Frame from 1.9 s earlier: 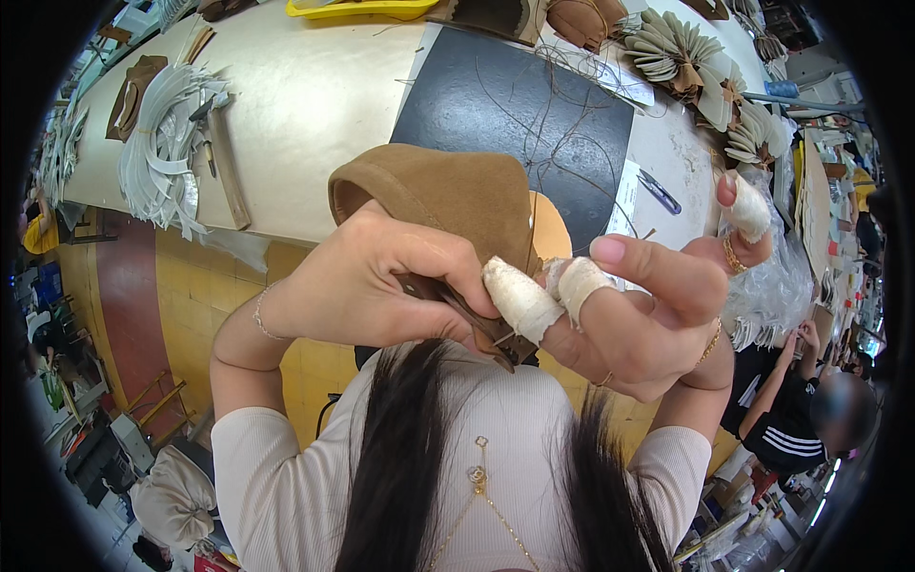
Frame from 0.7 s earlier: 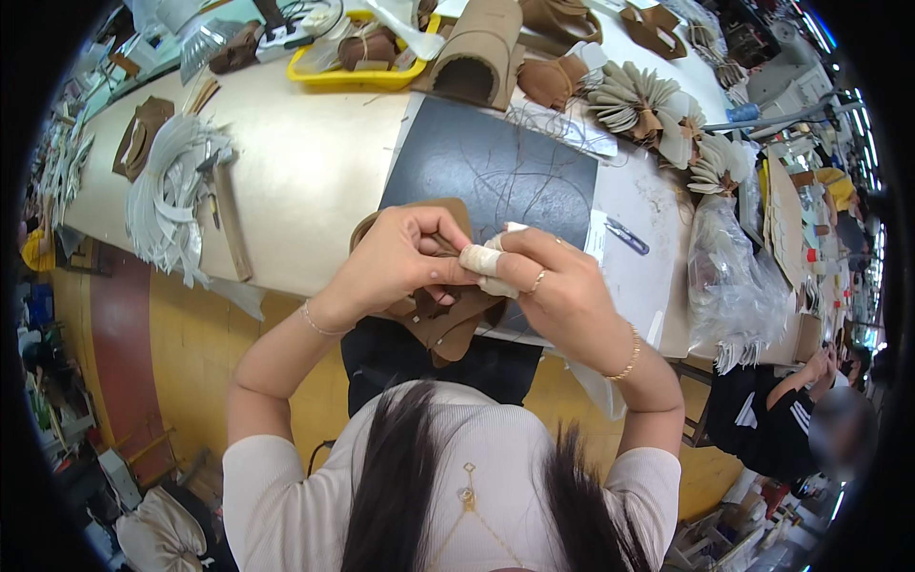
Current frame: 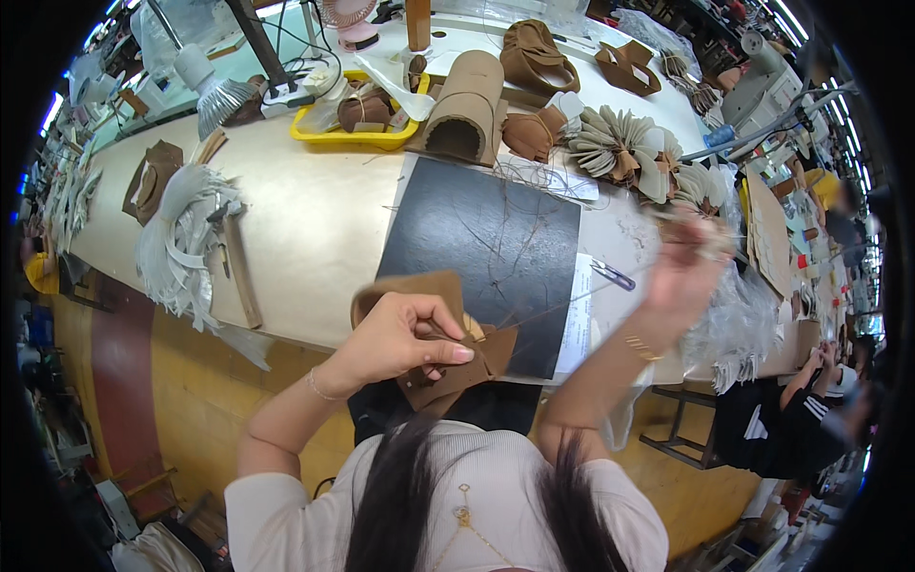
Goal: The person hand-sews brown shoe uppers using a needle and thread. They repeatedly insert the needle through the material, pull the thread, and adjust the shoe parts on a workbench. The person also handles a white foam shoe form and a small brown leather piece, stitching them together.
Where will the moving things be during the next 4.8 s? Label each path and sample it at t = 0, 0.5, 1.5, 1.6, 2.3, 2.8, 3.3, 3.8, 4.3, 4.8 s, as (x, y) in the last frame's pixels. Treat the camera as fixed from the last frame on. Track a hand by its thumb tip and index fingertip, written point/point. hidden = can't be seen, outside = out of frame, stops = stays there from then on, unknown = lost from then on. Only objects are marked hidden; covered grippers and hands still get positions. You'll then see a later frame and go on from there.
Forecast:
brown suede shoe upper: (436, 336) (239, 269) (113, 342) (120, 336) (434, 294) (436, 299) (435, 297) (436, 283) (436, 280) (450, 307)
sewing needle with brown thread: (672, 222) hidden hidden hidden (481, 283) (463, 290) (466, 292) (471, 296) (475, 296) (483, 301)
left hand: (465, 346)/(454, 333) (185, 238)/(185, 230) (78, 329)/(80, 326) (85, 317)/(86, 313) (449, 259)/(433, 240) (450, 278)/(443, 268) (452, 282)/(446, 275) (452, 293)/(455, 285) (458, 296)/(460, 285) (462, 274)/(467, 265)
right hand: (709, 221)/(696, 207) (789, 390)/(794, 379) (775, 495)/(775, 499) (783, 484)/(784, 485) (507, 299)/(496, 276) (475, 313)/(468, 288) (481, 320)/(473, 296) (482, 322)/(475, 298) (487, 320)/(481, 301) (491, 320)/(487, 302)

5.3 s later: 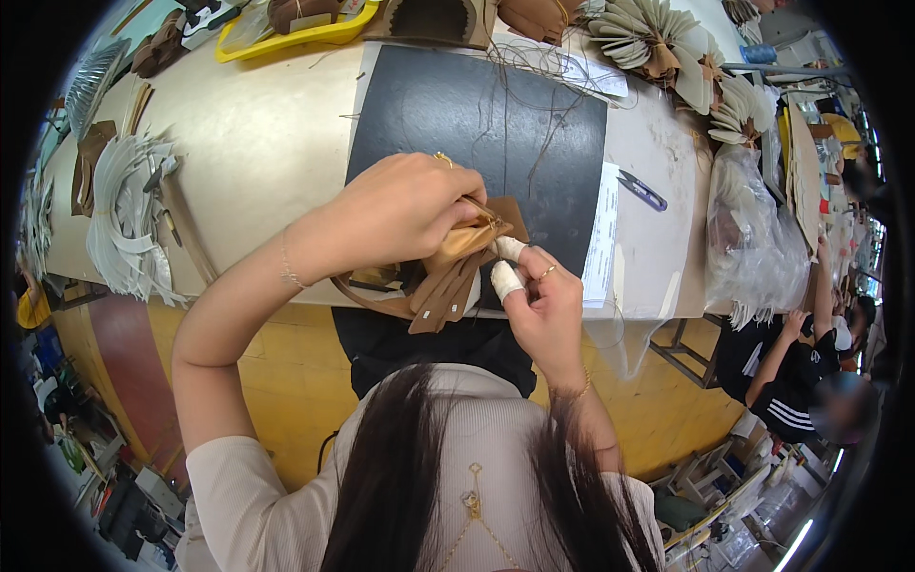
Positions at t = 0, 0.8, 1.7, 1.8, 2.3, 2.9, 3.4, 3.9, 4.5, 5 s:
brown suede shoe upper: (450, 260) (450, 262) (454, 247) (454, 248) (432, 246) (426, 250) (407, 265) (424, 279) (410, 263) (399, 271)
sewing needle with brown thread: (493, 246) (490, 248) (471, 248) (471, 250) hidden hidden (478, 302) (491, 303) (491, 268) (685, 153)
left hand: (470, 214)/(466, 205) (468, 215)/(468, 203) (445, 251)/(458, 231) (443, 252)/(455, 233) (407, 230)/(401, 207) (434, 227)/(418, 187) (453, 306)/(453, 285) (444, 327)/(451, 312) (451, 299)/(457, 283) (419, 301)/(415, 283)
right hand: (501, 276)/(502, 248) (502, 276)/(497, 247) (471, 275)/(477, 250) (475, 274)/(478, 253) (467, 238)/(464, 223) (508, 261)/(517, 231) (497, 294)/(482, 271) (538, 239)/(534, 230) (499, 255)/(504, 243) (720, 143)/(720, 136)

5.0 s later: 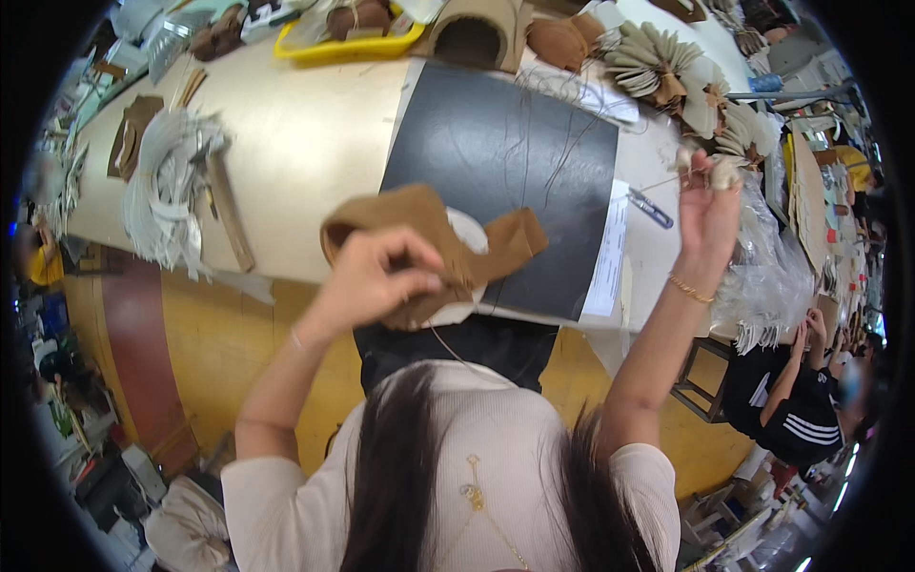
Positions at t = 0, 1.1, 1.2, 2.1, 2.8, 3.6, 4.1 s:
brown suede shoe upper: (426, 250) (368, 229) (384, 240) (381, 259) (395, 263) (398, 273) (397, 229)
sewing needle with brown thread: (686, 169) (549, 173) (654, 144) (816, 205) (828, 198) (760, 182) (525, 275)
left hand: (441, 279)/(439, 263) (385, 277)/(385, 244) (396, 280)/(397, 246) (379, 258)/(359, 229) (426, 272)/(404, 285) (422, 285)/(424, 268) (422, 307)/(427, 256)
right hand: (718, 158)/(718, 152) (574, 184)/(554, 185) (694, 133)/(682, 128) (832, 199)/(829, 202) (845, 186)/(844, 191) (784, 192)/(779, 180) (566, 266)/(551, 256)

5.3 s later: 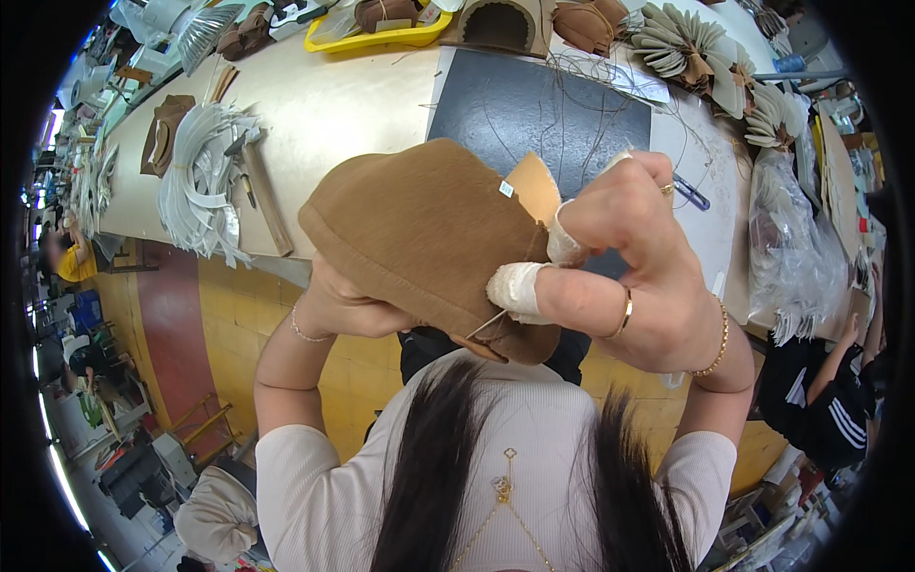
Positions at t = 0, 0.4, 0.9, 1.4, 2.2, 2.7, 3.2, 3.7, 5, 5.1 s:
brown suede shoe upper: (429, 243) (452, 233) (476, 225) (343, 159) (351, 141) (430, 205) (420, 275) (429, 287) (446, 163) (441, 164)
sewing needle with brown thread: (489, 322) (502, 281) (489, 198) (816, 222) (442, 160) (822, 156) (845, 157) (839, 191) (601, 179) (536, 178)
left hand: (443, 315)/(448, 262) (481, 318)/(485, 280) (505, 213)/(496, 211) (298, 152)/(302, 128) (426, 145)/(412, 129) (444, 202)/(423, 195) (451, 281)/(462, 255) (462, 309)/(467, 304) (473, 141)/(440, 116) (472, 165)/(450, 147)
right hand: (542, 299)/(506, 294) (537, 266)/(514, 232) (509, 222)/(493, 206) (830, 235)/(824, 210) (460, 180)/(467, 152) (844, 172)/(839, 153) (863, 159)/(863, 153) (860, 180)/(849, 168) (624, 186)/(608, 168) (562, 198)/(546, 176)

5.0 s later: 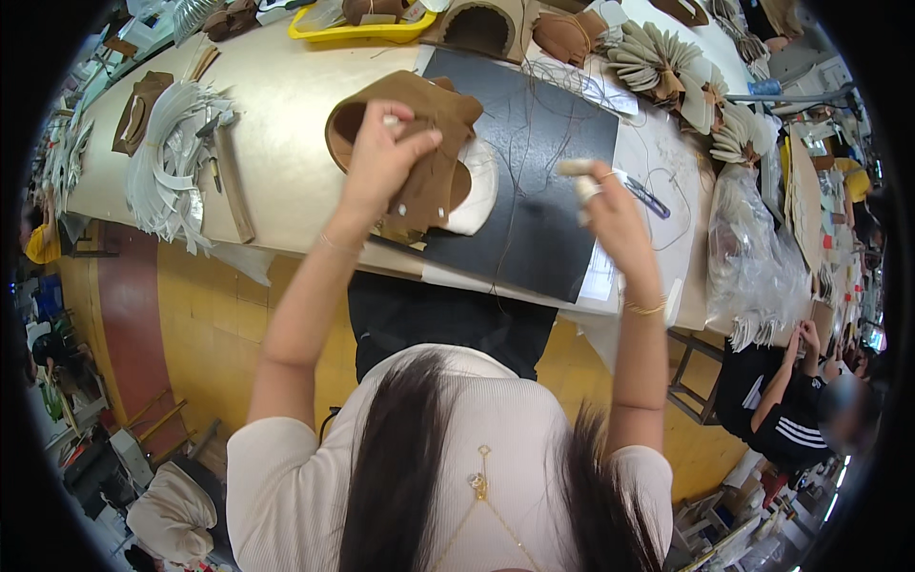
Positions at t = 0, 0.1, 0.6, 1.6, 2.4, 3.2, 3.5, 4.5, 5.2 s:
brown suede shoe upper: (415, 150) (409, 151) (413, 142) (425, 130) (395, 136) (403, 170) (422, 180) (482, 185) (496, 197)
sewing needle with brown thread: (565, 176) (501, 170) (461, 163) hidden hidden hidden hidden hidden hidden
left hand: (444, 130)/(413, 105) (439, 154)/(419, 136) (454, 163)/(449, 135) (450, 163)/(439, 144) (377, 142)/(362, 100) (395, 201)/(416, 170) (399, 207)/(430, 183) (441, 213)/(446, 189) (486, 206)/(480, 191)
right hand: (586, 184)/(572, 166) (526, 191)/(511, 169) (482, 193)/(477, 171) (480, 193)/(480, 174) (521, 189)/(524, 190) (528, 138)/(511, 105) (511, 210)/(483, 193) (487, 207)/(493, 173) (517, 174)/(501, 157)

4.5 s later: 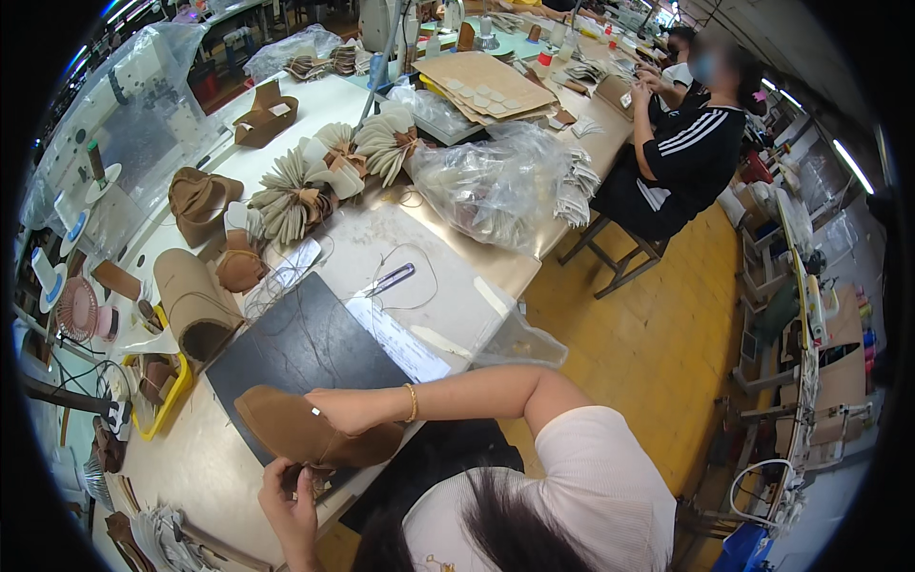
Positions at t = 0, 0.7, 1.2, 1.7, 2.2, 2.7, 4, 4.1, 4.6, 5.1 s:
brown suede shoe upper: (303, 432) (311, 434) (310, 416) (228, 495) (190, 513) (248, 484) (291, 492) (280, 496) (265, 491) (287, 497)
sewing needle with brown thread: hidden hidden hidden hidden hidden (285, 437) (336, 195) (392, 143) (467, 96) (470, 76)
left hand: (305, 472)/(291, 460) (305, 454)/(299, 444) (311, 435)/(311, 430) (197, 506)/(203, 499) (215, 536)/(202, 528) (256, 499)/(246, 490) (272, 494)/(282, 497) (265, 495)/(274, 497) (251, 490)/(260, 484) (281, 490)/(296, 499)
right hand: (322, 436)/(303, 414) (305, 406)/(291, 407) (318, 344)/(310, 344) (550, 121)/(554, 125) (344, 230)/(327, 216) (282, 447)/(290, 456) (323, 177)/(304, 183) (399, 112)/(389, 111) (465, 72)/(478, 82) (463, 59)/(463, 64)

